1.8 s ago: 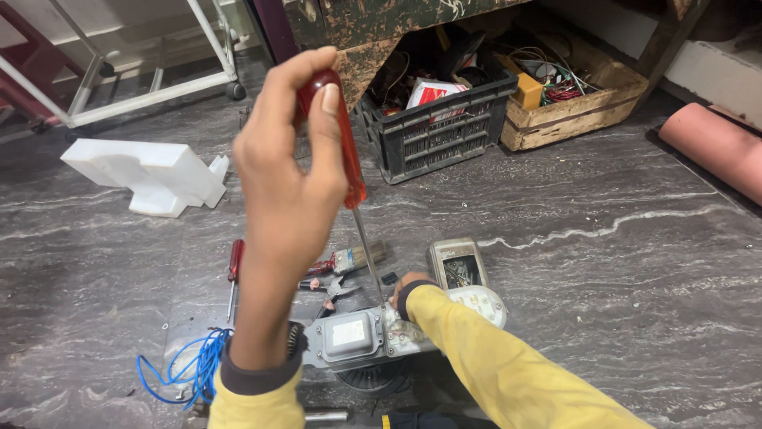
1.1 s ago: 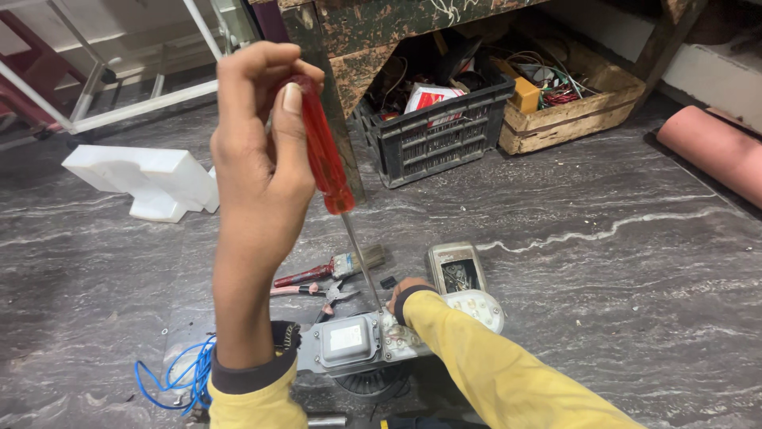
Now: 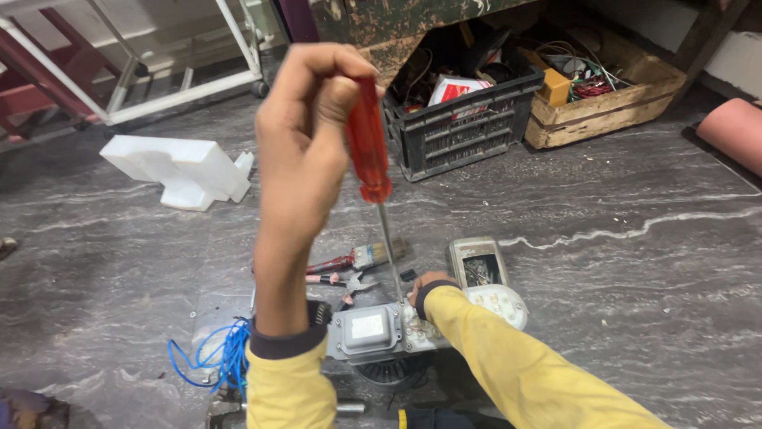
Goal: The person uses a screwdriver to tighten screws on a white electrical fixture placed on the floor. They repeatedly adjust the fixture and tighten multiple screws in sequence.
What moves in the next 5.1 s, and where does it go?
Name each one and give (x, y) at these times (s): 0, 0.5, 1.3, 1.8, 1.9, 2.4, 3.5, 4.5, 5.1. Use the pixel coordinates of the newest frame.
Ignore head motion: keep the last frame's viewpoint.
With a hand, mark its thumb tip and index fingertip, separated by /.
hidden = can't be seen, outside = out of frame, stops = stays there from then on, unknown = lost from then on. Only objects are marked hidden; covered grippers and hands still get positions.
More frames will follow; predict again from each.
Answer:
long red-handled screwdriver: (376, 188) (314, 110) (375, 195) (374, 194) (370, 192) (368, 207) (274, 318) (309, 336) (309, 293)
left hand: (350, 70)/(358, 66) (327, 51)/(315, 70) (357, 39)/(345, 64) (340, 75)/(371, 125) (338, 78)/(371, 129) (342, 93)/(371, 139) (403, 290)/(404, 285) (383, 310)/(389, 304) (380, 308)/(388, 304)
right hand: (408, 295)/(415, 296) (410, 297)/(417, 297) (409, 299)/(416, 298) (415, 308)/(422, 306) (414, 303)/(422, 304) (413, 303)/(418, 303) (453, 271)/(453, 268) (550, 261)/(501, 236) (548, 261)/(498, 235)

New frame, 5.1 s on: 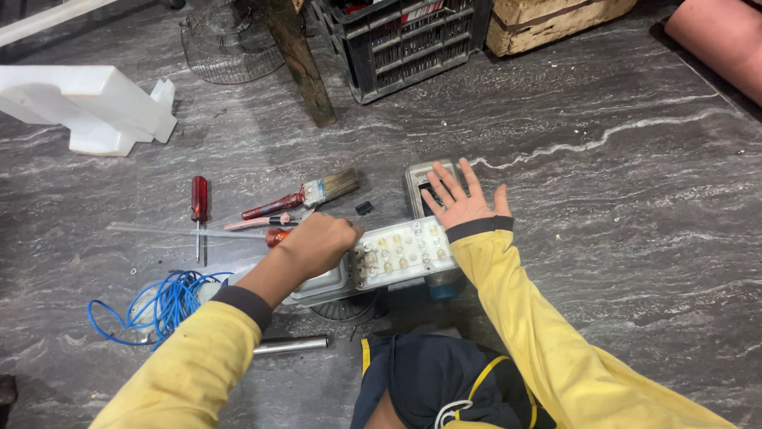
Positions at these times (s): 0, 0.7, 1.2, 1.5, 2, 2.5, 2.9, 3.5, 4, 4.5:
long red-handled screwdriver: (264, 236) (275, 224) (336, 213) (381, 205) (407, 192) (393, 199) (379, 200) (282, 244) stops
left hand: (342, 243)/(350, 238) (348, 245)/(352, 240) (351, 240)/(353, 231) (390, 219)/(389, 213) (414, 208)/(414, 199) (402, 211)/(399, 204) (389, 213)/(389, 205) (401, 228)/(400, 225) (404, 233)/(404, 226) (396, 231)/(398, 220)
right hand: (508, 180)/(459, 158) (506, 181)/(461, 161) (499, 177)/(456, 163) (454, 183)/(439, 184) (425, 201)/(420, 195) (411, 207)/(412, 192) (400, 209)/(399, 192) (454, 187)/(442, 178) (467, 183)/(443, 178) (435, 191)/(425, 183)

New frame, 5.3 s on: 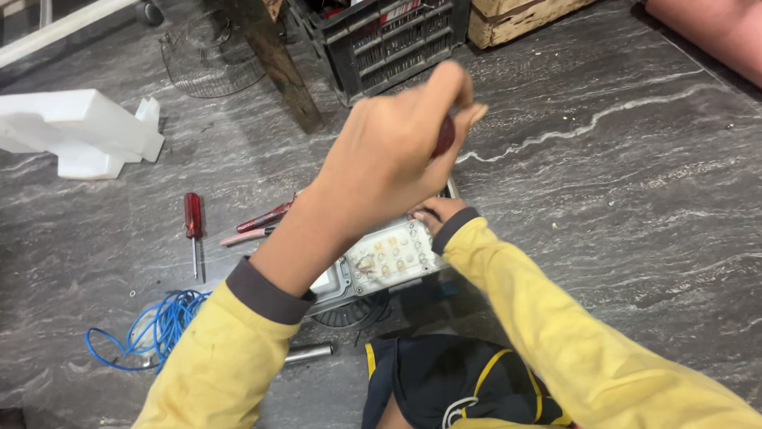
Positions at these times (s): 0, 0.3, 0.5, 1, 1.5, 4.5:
long red-handled screwdriver: (443, 135) (399, 34) (422, 25) (398, 130) (379, 121) (407, 208)
left hand: (483, 114)/(456, 101) outside/(440, 5) outside outside outside/(339, 6) outside
right hand: (414, 215)/(412, 210) (421, 224)/(416, 217) (418, 220)/(411, 214) (421, 221)/(409, 207) (424, 223)/(410, 214) (514, 161)/(449, 175)

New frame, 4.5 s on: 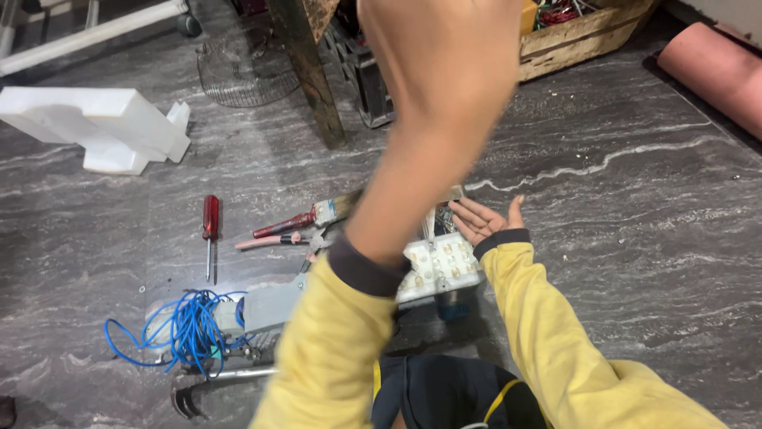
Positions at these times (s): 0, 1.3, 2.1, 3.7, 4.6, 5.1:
long red-handled screwdriver: (430, 226) hidden (468, 128) hidden (430, 126) (375, 112)
left hand: outside/(461, 12) outside/(477, 54) outside/(489, 10) unknown
right hand: (525, 193)/(460, 201) (501, 191)/(444, 205) (484, 187)/(428, 205) (493, 190)/(439, 206) (482, 191)/(426, 208) (557, 233)/(493, 217)

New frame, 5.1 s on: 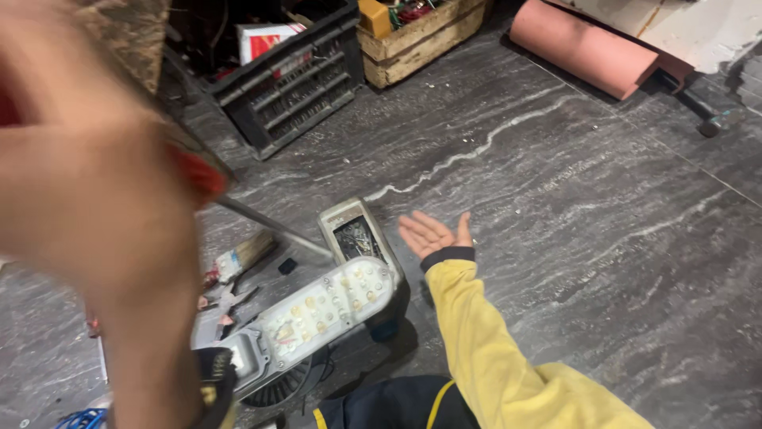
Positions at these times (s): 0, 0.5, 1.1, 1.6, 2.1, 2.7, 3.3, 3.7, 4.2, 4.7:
long red-handled screwdriver: (200, 175) (329, 195) (436, 249) (422, 298) (412, 334) (412, 294) (332, 182) (281, 159) (159, 205) (134, 231)
small metal screw: hidden hidden hidden hidden hidden hidden (435, 231) (411, 200) (369, 223) (367, 229)
left hand: (137, 72)/(122, 60) (394, 145)/(370, 162) (483, 313)/(503, 310) (457, 365)/(475, 362) (441, 385)/(449, 384) (452, 356)/(450, 347) (319, 153)/(275, 150) (234, 77)/(178, 67) outside outside
right hand: (472, 213)/(414, 214) (548, 235)/(491, 221) (575, 245)/(521, 227) (521, 240)/(523, 229) (494, 251)/(513, 216) (481, 252)/(487, 252) (434, 217)/(435, 218) (408, 189)/(403, 184) (366, 213)/(362, 210) (363, 216)/(358, 218)

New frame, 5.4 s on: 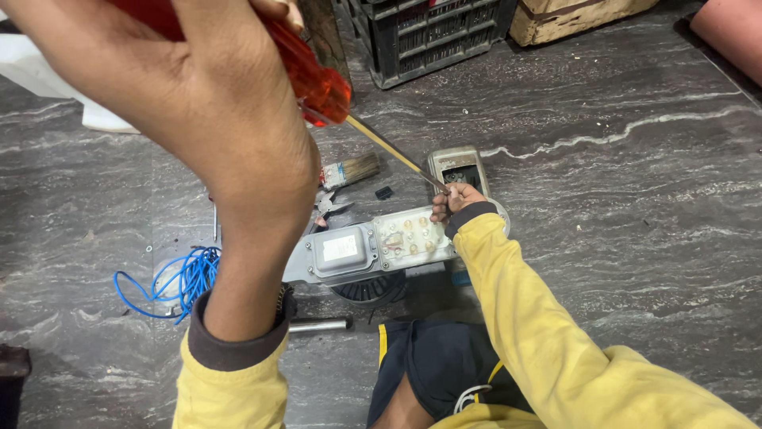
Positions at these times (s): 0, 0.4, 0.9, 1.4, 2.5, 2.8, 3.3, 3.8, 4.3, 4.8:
long red-handled screwdriver: (324, 98) (317, 95) (310, 90) (312, 88) (420, 104) (460, 138) (467, 155) (390, 48) (421, 52) (447, 46)
small metal screw: (446, 193) (438, 194) (437, 194) (438, 195) (463, 229) (455, 237) hidden hidden hidden hidden
left hand: outside/(129, 8) outside outside outside outside (307, 39)/(243, 30) (331, 31)/(263, 11) (418, 17)/outside (472, 10)/outside outside
right hand: (447, 179)/(440, 176) (442, 181)/(435, 180) (439, 179)/(431, 179) (437, 183)/(429, 182) (461, 211)/(456, 207) (456, 223)/(453, 217) (452, 230)/(450, 222) (444, 239)/(442, 232) (448, 245)/(448, 239) (448, 245)/(448, 238)

